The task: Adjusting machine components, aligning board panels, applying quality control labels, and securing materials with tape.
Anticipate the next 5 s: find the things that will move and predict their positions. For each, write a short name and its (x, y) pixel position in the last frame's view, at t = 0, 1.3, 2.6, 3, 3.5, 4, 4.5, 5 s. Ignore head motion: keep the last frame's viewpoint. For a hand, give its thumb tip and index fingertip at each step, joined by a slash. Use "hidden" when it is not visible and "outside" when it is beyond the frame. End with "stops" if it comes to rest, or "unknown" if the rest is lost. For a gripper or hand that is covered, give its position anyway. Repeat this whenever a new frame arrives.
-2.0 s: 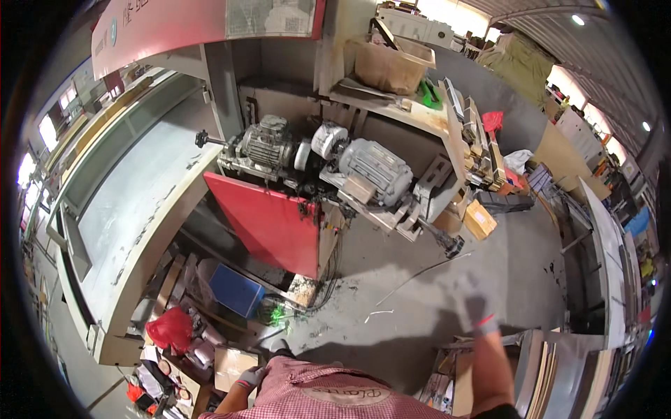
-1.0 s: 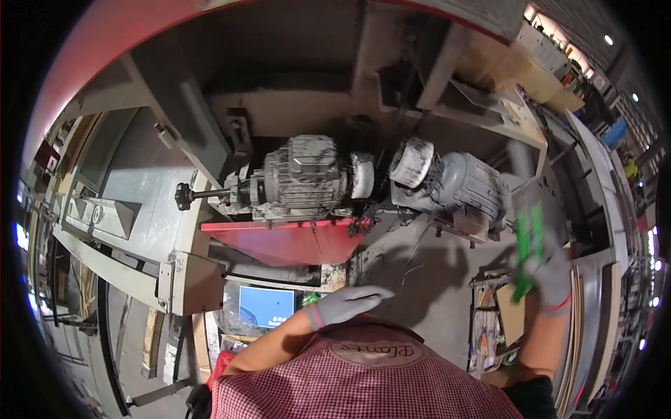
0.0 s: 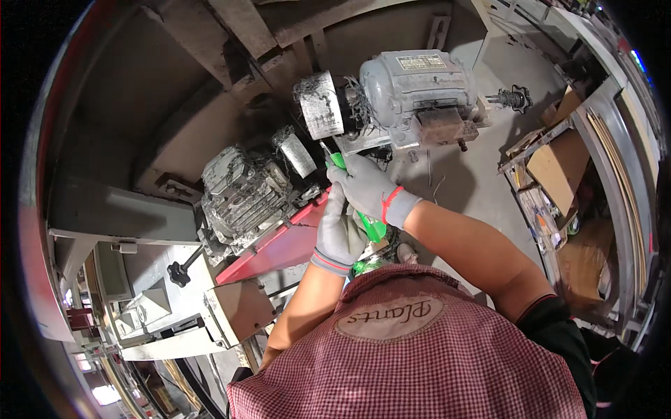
green-handled utility knife: (349, 189) (345, 187) (345, 193) (384, 192) (459, 162) (385, 199) (349, 198) (349, 200)
left hand: (331, 184)/(352, 171) (330, 193)/(347, 168) (331, 190)/(348, 175) (363, 207)/(387, 202) (356, 218)/(373, 212) (363, 206)/(387, 202) (340, 199)/(354, 185) (339, 203)/(354, 187)
right hand: (330, 172)/(334, 176) (331, 173)/(336, 172) (329, 178)/(332, 178) (366, 175)/(371, 180) (441, 132)/(433, 140) (382, 199)/(375, 190) (345, 192)/(341, 179) (342, 192)/(339, 186)

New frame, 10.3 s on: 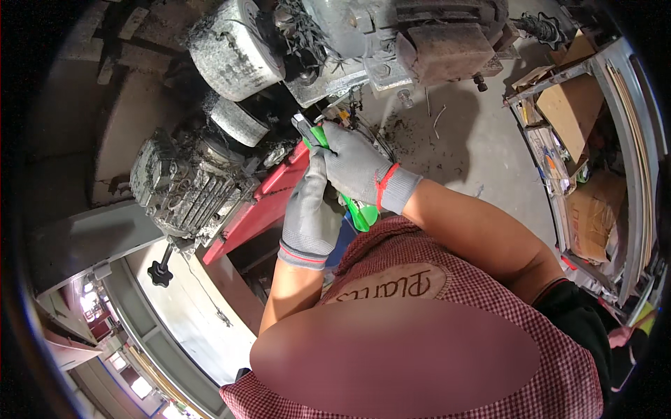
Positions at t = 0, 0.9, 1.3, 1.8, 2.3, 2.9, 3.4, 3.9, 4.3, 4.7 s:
green-handled utility knife: (328, 158) (332, 154) (396, 197) (390, 217) (174, 155) (184, 146) (240, 99) (195, 102) (193, 108) (208, 107)
left hand: (309, 161)/(331, 148) (310, 155)/(336, 141) (331, 161)/(359, 155) (384, 197)/(403, 169) (180, 136)/(259, 143) (200, 162)/(245, 140) (330, 152)/(293, 55) (209, 94)/(248, 31) (218, 100)/(268, 23) (232, 97)/(255, 28)
right hand: (316, 151)/(316, 151) (320, 149)/(320, 147) (392, 200)/(375, 187) (447, 255)/(379, 181) (98, 189)/(94, 102) (120, 145)/(121, 78) (156, 128)/(148, 77) (120, 156)/(128, 90) (121, 171)/(120, 104) (134, 157)/(128, 90)

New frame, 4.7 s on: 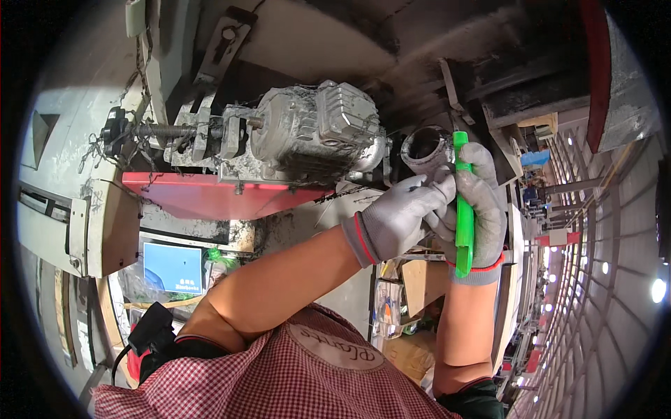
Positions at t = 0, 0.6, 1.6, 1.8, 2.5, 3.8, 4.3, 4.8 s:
green-handled utility knife: (463, 191) (478, 194) (479, 194) (479, 194) (472, 221) hidden hidden hidden
left hand: (445, 182)/(463, 179) (466, 187)/(472, 194) (467, 189)/(471, 190) (467, 192)/(473, 196) (447, 224)/(454, 211) (208, 334)/(204, 334) (291, 356)/(283, 348) (345, 401)/(335, 396)
right hand: (467, 180)/(464, 151) (484, 183)/(478, 153) (491, 187)/(480, 154) (490, 187)/(479, 153) (482, 233)/(467, 199) unknown

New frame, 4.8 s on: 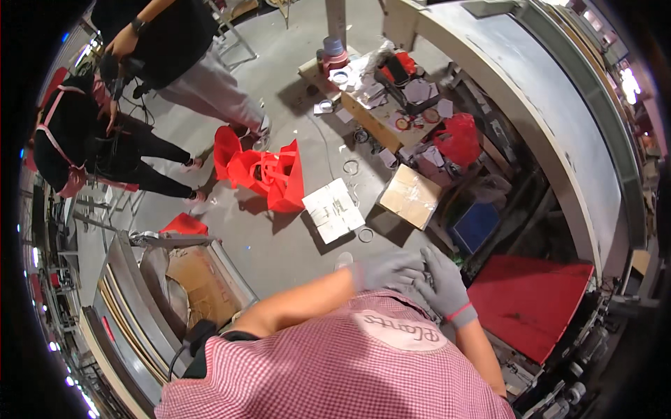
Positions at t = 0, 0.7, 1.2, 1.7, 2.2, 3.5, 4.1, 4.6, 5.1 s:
left hand: (413, 264)/(425, 263) (291, 290)/(290, 291) (289, 156)/(290, 159) (274, 86)/(272, 88) (270, 59)/(270, 64) unknown
right hand: (422, 281)/(427, 258) (388, 214)/(387, 212) (417, 167)/(417, 174) (388, 113)/(389, 117) (346, 57)/(347, 63) outside (344, 10)/(342, 15) outside outside

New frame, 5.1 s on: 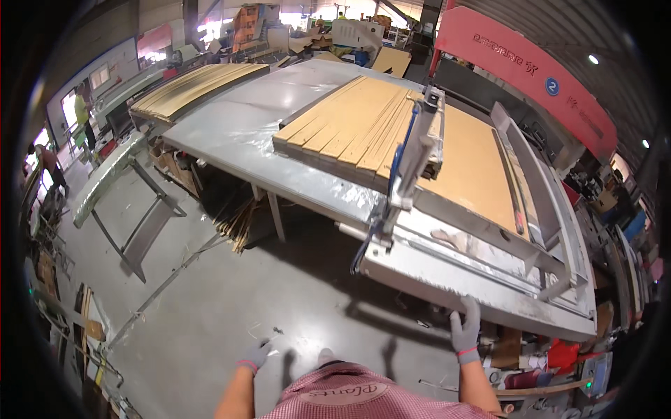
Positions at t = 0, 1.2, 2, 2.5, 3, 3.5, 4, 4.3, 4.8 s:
left hand: (271, 345)/(269, 342) (383, 180)/(388, 165) (409, 152)/(412, 142) (355, 184)/(370, 181) (247, 366)/(247, 363) (216, 413)/(219, 414) (148, 357)/(153, 359) (109, 297)/(114, 299) (77, 198)/(77, 194)

